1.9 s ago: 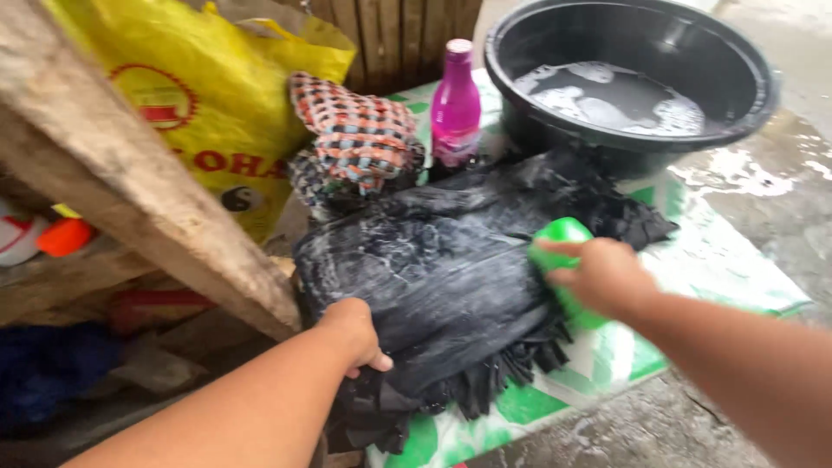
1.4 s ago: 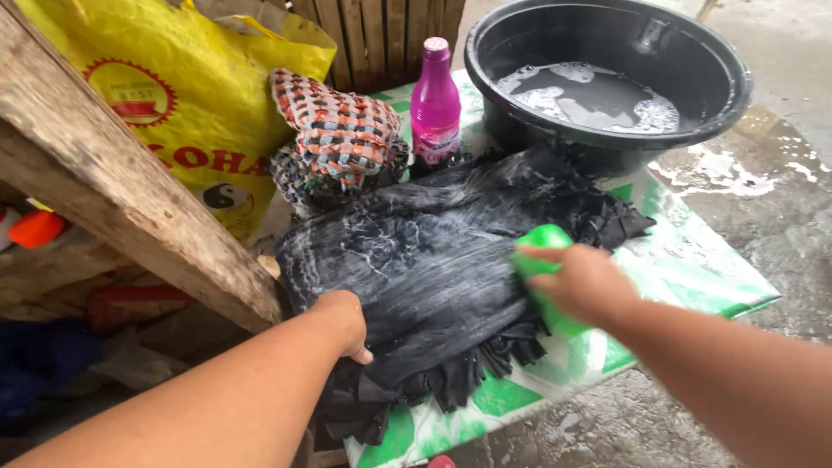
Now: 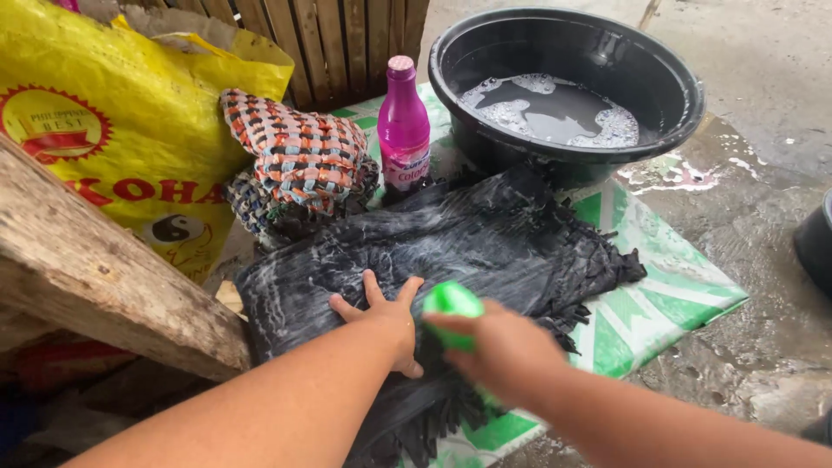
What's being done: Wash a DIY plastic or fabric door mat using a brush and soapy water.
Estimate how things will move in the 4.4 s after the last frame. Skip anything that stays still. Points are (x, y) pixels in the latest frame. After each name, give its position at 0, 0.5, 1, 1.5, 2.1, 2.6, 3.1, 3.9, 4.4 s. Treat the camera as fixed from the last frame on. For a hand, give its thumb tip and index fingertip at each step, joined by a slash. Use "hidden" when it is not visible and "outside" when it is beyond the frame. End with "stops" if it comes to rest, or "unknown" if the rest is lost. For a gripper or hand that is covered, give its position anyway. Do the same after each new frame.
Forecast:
green scrub brush: (464, 335) (470, 323) (576, 278) (611, 278) (624, 282) (600, 278) (600, 268) (586, 245) (524, 242)
black shaggy fabric door mat: (422, 292) (427, 290) (423, 292) (416, 291) (417, 295) (417, 294) (416, 291) (434, 290) (461, 282)
left hand: (425, 372)/(416, 275) (424, 370)/(418, 271) (425, 371)/(416, 271) (425, 368)/(417, 271) (424, 370)/(418, 274) (427, 369)/(419, 273) (425, 369)/(417, 273) (429, 364)/(423, 272) (545, 200)/(490, 225)
right hand: (464, 342)/(440, 308) (455, 344)/(428, 301) (543, 298)/(543, 248) (575, 289)/(562, 250) (588, 285)/(578, 258) (569, 284)/(557, 259) (570, 272)/(559, 246) (568, 255)/(543, 228) (553, 256)/(535, 259)

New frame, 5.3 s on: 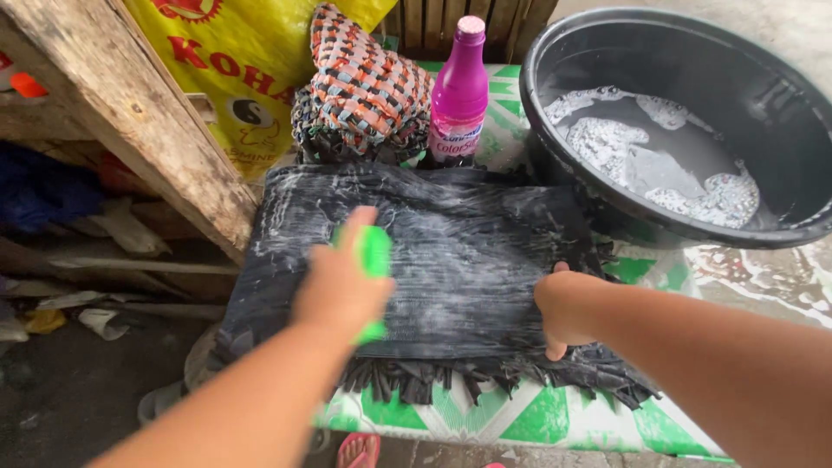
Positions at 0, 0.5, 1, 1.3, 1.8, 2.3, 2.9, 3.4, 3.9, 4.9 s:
green scrub brush: (367, 279) (413, 298) (345, 291) (412, 265) (447, 262) (328, 256) (646, 167) (712, 179) (620, 163) (462, 284)
black shaggy fabric door mat: (422, 276) (426, 271) (416, 275) (423, 279) (419, 280) (414, 281) (414, 281) (414, 281) (414, 281) (391, 277)
large black plastic basin: (679, 130) (679, 130) (679, 130) (679, 130) (679, 130) (679, 130) (679, 130) (655, 146) (667, 131) (667, 131)
left hand: (386, 288)/(366, 212) (429, 317)/(434, 266) (367, 308)/(367, 251) (432, 281)/(403, 234) (467, 287)/(429, 241) (343, 249)/(328, 195) (599, 134)/(580, 154) (613, 177)/(590, 187) (524, 205)/(520, 206) (255, 313)/(301, 213)
right hand: (560, 357)/(569, 310) (562, 357)/(547, 277) (550, 359)/(535, 280) (558, 365)/(547, 284) (561, 363)/(545, 276) (509, 333)/(527, 287) (672, 135)/(625, 146) (708, 142)/(707, 173) (605, 160)/(616, 173) (432, 279)/(436, 243)

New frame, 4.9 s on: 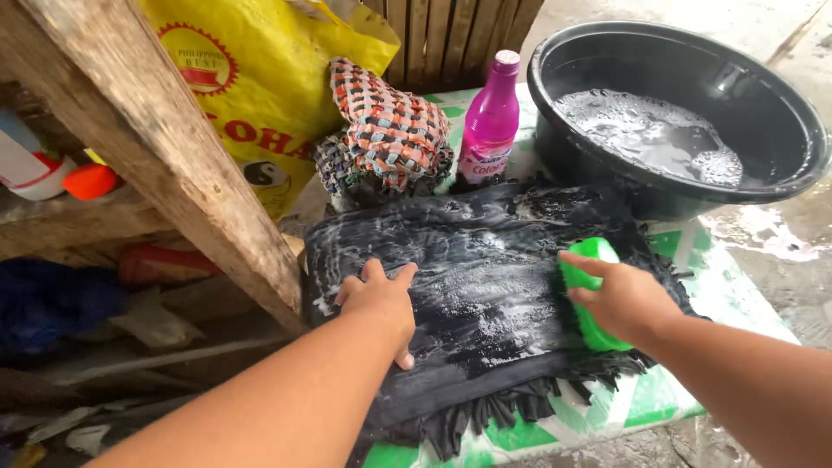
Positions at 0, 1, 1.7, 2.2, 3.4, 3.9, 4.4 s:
green scrub brush: (598, 292) (656, 306) (491, 297) (433, 342) (493, 305) (600, 295) (487, 308)
black shaggy fabric door mat: (478, 306) (491, 316) (512, 313) (523, 296) (534, 306) (519, 306) (540, 323)
left hand: (405, 372)/(408, 262) (405, 365)/(427, 262) (436, 364)/(458, 285) (386, 398)/(372, 391) (386, 395)/(370, 383) (427, 318)/(420, 287) (420, 339)/(400, 293)
right hand: (566, 295)/(552, 260) (624, 292)/(629, 257) (488, 305)/(476, 265) (427, 370)/(396, 335) (466, 323)/(451, 287) (573, 299)/(574, 256) (474, 328)/(448, 296)

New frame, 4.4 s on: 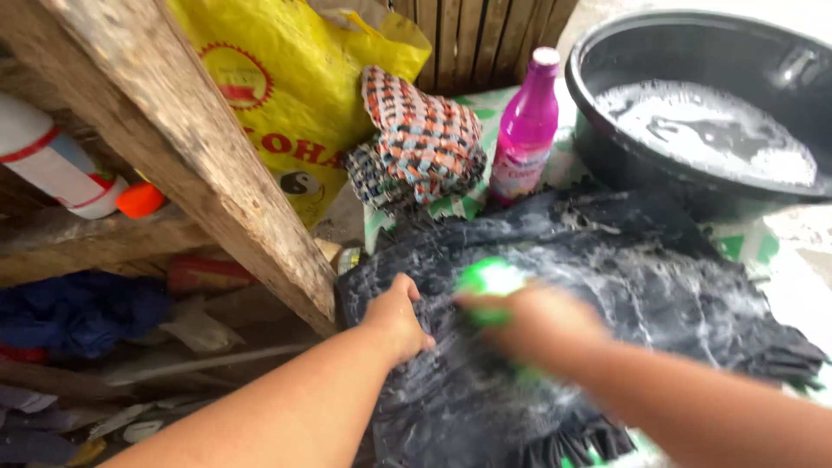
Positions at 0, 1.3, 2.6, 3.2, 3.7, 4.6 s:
green scrub brush: (502, 312) (678, 286) (538, 323) (670, 273) (684, 304) (710, 241)
black shaggy fabric door mat: (553, 325) (539, 336) (537, 346) (530, 345) (532, 343) (646, 218)
left hand: (432, 342)/(411, 295) (542, 251)/(506, 246) (466, 295)/(456, 287) (468, 296)/(455, 284) (477, 327)/(482, 299) (497, 155)/(485, 103)
right hand: (488, 332)/(461, 298) (646, 283)/(648, 237) (509, 329)/(496, 285) (618, 270)/(615, 240) (632, 277)/(641, 255) outside/(790, 193)

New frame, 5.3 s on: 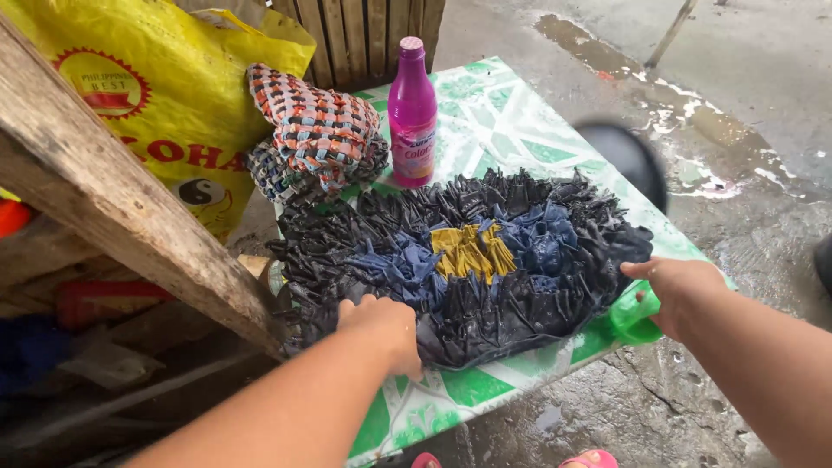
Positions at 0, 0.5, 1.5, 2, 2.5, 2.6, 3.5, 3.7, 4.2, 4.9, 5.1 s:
green scrub brush: (637, 313) (686, 265) (554, 298) (547, 274) (531, 285) (619, 270) (569, 223) (560, 215) (510, 222) (512, 230) (509, 232)
black shaggy fabric door mat: (462, 270) (474, 272) (468, 281) (468, 281) (470, 284) (474, 286) (489, 280) (494, 287) (491, 288) (478, 285) (462, 289)
left hand: (413, 383)/(398, 340) (473, 334)/(466, 316) (405, 382)/(396, 335) (400, 384)/(407, 283) (404, 389)/(408, 276) (401, 383)/(403, 288) (383, 307)/(401, 258) (390, 305)/(407, 260) (384, 317)/(407, 261) (534, 233)/(495, 220) (532, 233)/(501, 210)
right hand: (624, 270)/(638, 273) (657, 286)/(638, 252) (542, 329)/(508, 287) (528, 293)/(510, 255) (506, 308)/(483, 268) (578, 271)/(571, 232) (551, 241)/(529, 209) (540, 231)/(525, 197) (508, 252)/(477, 226) (544, 221)/(535, 197) (589, 279)/(572, 239)

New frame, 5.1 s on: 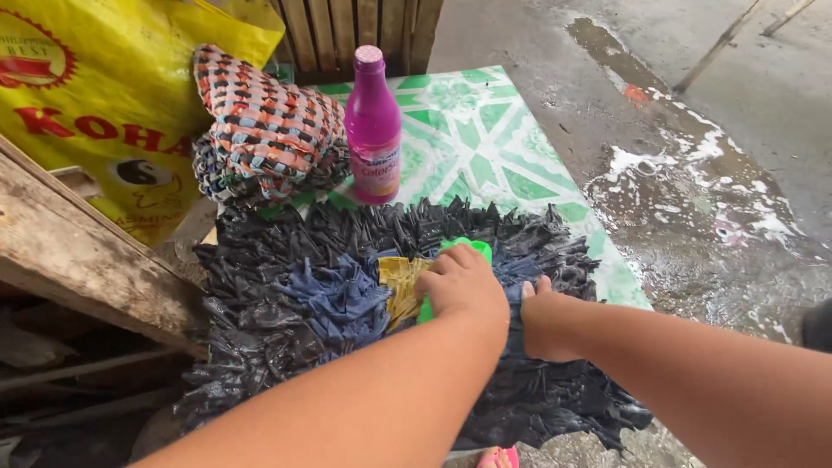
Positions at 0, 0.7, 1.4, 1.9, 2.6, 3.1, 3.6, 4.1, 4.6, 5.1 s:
green scrub brush: (456, 273) (459, 343) (247, 285) (256, 271) (465, 278) (452, 283) (439, 275) (456, 300) (431, 295) (429, 291)
black shaggy fabric door mat: (406, 319) (409, 340) (428, 318) (422, 324) stops
left hand: (479, 279)/(453, 247) (453, 371)/(469, 284) (293, 311)/(273, 251) (293, 295)/(273, 222) (464, 317)/(458, 254) (452, 325)/(431, 256) (446, 316)/(455, 235) (455, 325)/(471, 251) (441, 330)/(450, 248) (435, 325)/(439, 249)
right hand: (540, 331)/(532, 283) (580, 335)/(567, 313) (550, 336)/(547, 316) (528, 345)/(551, 325) (560, 334)/(536, 331) (525, 345)/(536, 295) (525, 344)/(534, 306) (564, 336)/(530, 338) (520, 339)/(551, 328) (521, 341)/(537, 320)

